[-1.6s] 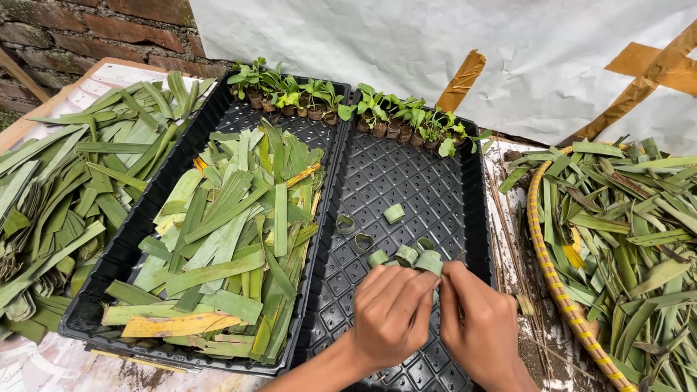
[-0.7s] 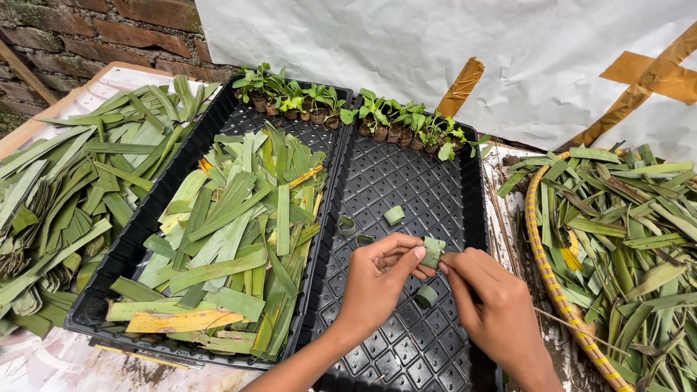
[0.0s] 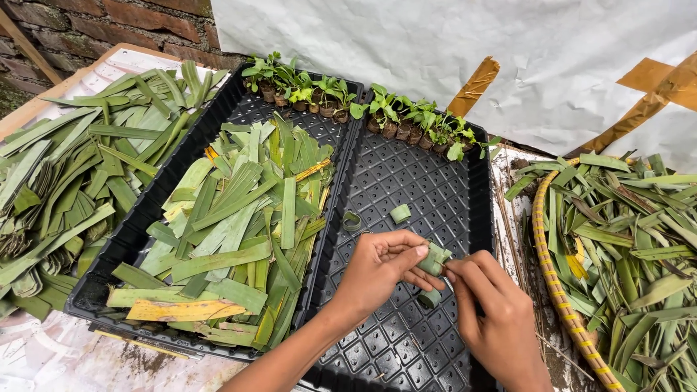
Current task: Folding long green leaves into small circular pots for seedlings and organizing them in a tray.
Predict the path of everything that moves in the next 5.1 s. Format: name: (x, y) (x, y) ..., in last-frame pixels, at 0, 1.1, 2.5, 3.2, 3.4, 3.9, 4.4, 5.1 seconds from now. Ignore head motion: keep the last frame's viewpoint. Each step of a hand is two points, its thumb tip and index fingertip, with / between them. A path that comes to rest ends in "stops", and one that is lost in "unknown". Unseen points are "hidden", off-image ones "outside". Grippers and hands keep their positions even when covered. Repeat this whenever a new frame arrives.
small rolled green leaf ring: (435, 259) (437, 250) (438, 255) (428, 250) (428, 255) (422, 240) (431, 249) (439, 243)
thin wooden stick: (553, 348) (542, 321) hidden (578, 313) (568, 271) (571, 283) (575, 295) (502, 257)
left hand: (430, 250)/(437, 258) (432, 259)/(436, 243) (439, 260)/(435, 261) (424, 250)/(421, 255) (431, 258)/(425, 267) (423, 252)/(426, 253) (431, 254)/(432, 263) (438, 253)/(441, 254)
right hand: (454, 274)/(445, 272) (451, 263)/(446, 267) (443, 275)/(438, 279) (462, 264)/(454, 259) (472, 267)/(466, 261) (448, 276)/(436, 271) (475, 272)/(457, 261) (472, 274)/(468, 262)

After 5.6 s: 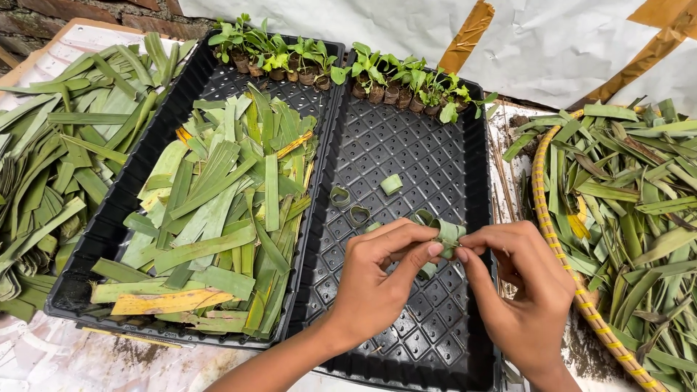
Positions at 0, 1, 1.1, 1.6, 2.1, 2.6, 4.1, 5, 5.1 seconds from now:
small rolled green leaf ring: (449, 236) (442, 245) (443, 245) (446, 235) (450, 237) (450, 230) (447, 233) (437, 250) (438, 251)
thin wooden stick: hidden hidden hidden hidden (505, 247) (489, 239) hidden (492, 291) (486, 295)
left hand: (439, 247)/(446, 244) (440, 249)/(444, 256) (441, 250)/(444, 254) (447, 255)/(444, 238) (440, 247)/(448, 240) (435, 242)/(449, 226) (441, 246)/(446, 236) (434, 243)/(431, 218) (437, 244)/(432, 221)
right hand: (459, 248)/(465, 245) (460, 251)/(456, 256) (460, 252)/(457, 258) (470, 243)/(472, 231) (464, 246)/(461, 244) (462, 237)/(457, 232) (464, 245)/(463, 223) (463, 248)/(458, 243) (461, 251)/(458, 249)

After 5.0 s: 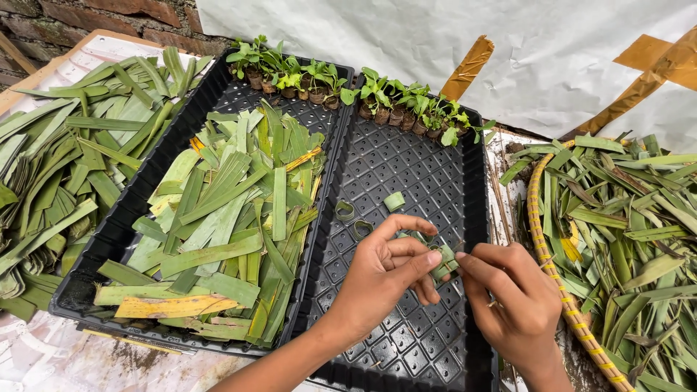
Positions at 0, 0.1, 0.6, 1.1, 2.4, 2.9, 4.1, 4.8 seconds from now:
small rolled green leaf ring: (442, 262) (443, 264) (437, 259) (434, 236) (445, 258) stops
thin wooden stick: (493, 304) (488, 307) (513, 282) hidden (559, 280) stops
long green leaf strip: (228, 177) (228, 177) (228, 177) (228, 177) (228, 177) (228, 177) (223, 178) (243, 180)
left hand: (441, 256)/(436, 233) (443, 256)/(438, 235) (440, 249)/(435, 237) (416, 239)/(423, 228) (393, 246)/(403, 249) (246, 237)/(258, 221) (199, 230)/(205, 209) (205, 224)/(206, 209)
right hand: (467, 262)/(463, 257) (465, 265)/(462, 262) (454, 263)/(460, 262) (444, 244)/(445, 255) (442, 283)/(441, 263) (298, 205)/(306, 182) (241, 177)/(241, 160) (261, 175)/(257, 165)

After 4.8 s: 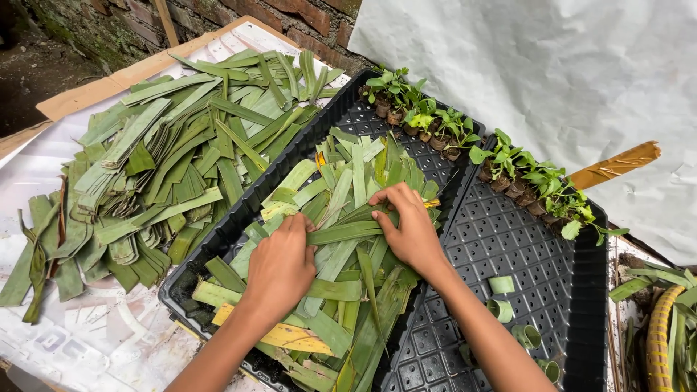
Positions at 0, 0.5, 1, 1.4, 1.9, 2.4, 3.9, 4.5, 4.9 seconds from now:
long green leaf strip: (355, 216) (368, 209) (383, 213) (500, 288) (552, 384) (550, 387) (566, 387) (603, 390) (574, 371)
left hand: (305, 248)/(310, 232) (305, 242)/(308, 229) (319, 233)/(315, 211) (474, 309)/(469, 312) (547, 363)/(558, 361) (544, 367)/(553, 377) (544, 375)/(572, 364) outside (553, 371)/(555, 372)
right hand: (372, 215)/(372, 204) (399, 203)/(398, 204) (434, 198)/(427, 192) (529, 272)/(521, 277) (569, 388)/(578, 377) (583, 391)/(592, 368) outside (588, 391)/(575, 387) outside/(599, 380)

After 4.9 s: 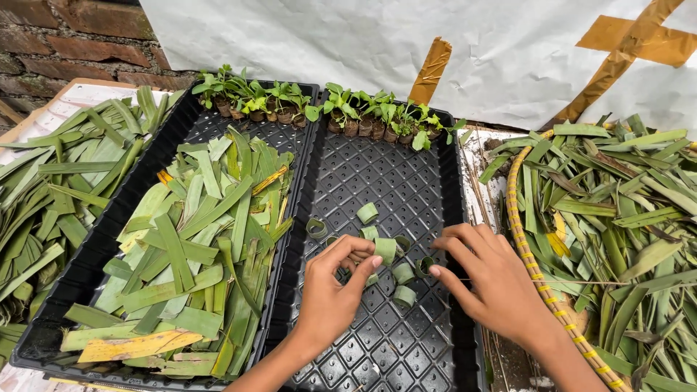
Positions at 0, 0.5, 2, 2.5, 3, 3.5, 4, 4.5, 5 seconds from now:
thin wooden stick: (572, 282) (555, 276) (415, 246) hidden hidden hidden hidden (519, 305) (514, 298)
long green leaf strip: (384, 250) (389, 250) (364, 231) (372, 234) (374, 237) (377, 244) (385, 249) (378, 241) (371, 246)
left hand: (377, 259)/(380, 259) (383, 260)/(383, 260) (360, 240)/(363, 240) (363, 248)/(363, 247) (366, 255)/(366, 251) (371, 262)/(373, 260) (371, 264)/(376, 266) (369, 248)/(373, 240) (367, 243)/(376, 250)
right hand: (433, 271)/(434, 250) (448, 277)/(442, 265) (397, 256)/(392, 254) (390, 256)/(389, 267) (390, 260)/(395, 275) (392, 269)/(397, 281) (394, 270)/(403, 282) (393, 257)/(392, 261) (392, 261)/(389, 255)

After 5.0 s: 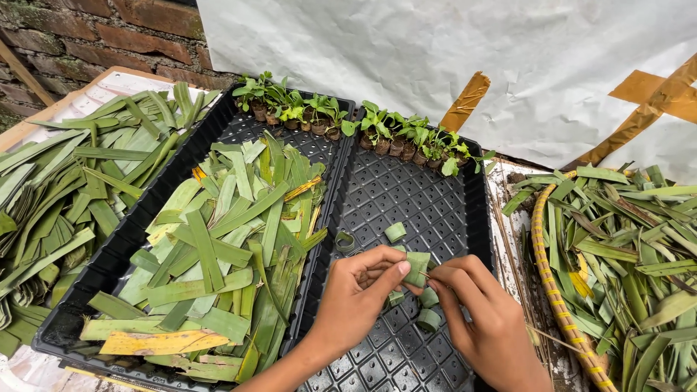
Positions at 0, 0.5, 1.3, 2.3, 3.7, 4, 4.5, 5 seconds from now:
thin wooden stick: (544, 335) (546, 332) (542, 341) (535, 322) (527, 330) (534, 330) (532, 324) (525, 323)
left hand: (413, 265)/(420, 273) (416, 272)/(428, 278) (408, 273)/(419, 282) (406, 268)/(417, 276) (403, 265)/(412, 277) (402, 265)/(409, 277) (405, 269)/(413, 264) (409, 271)/(407, 264)
right hand: (436, 286)/(433, 280) (438, 285)/(435, 285) (437, 287)/(426, 289) (435, 285)/(425, 278) (425, 287)/(421, 275) (433, 286)/(427, 279) (428, 277)/(420, 275) (421, 279)/(415, 277)

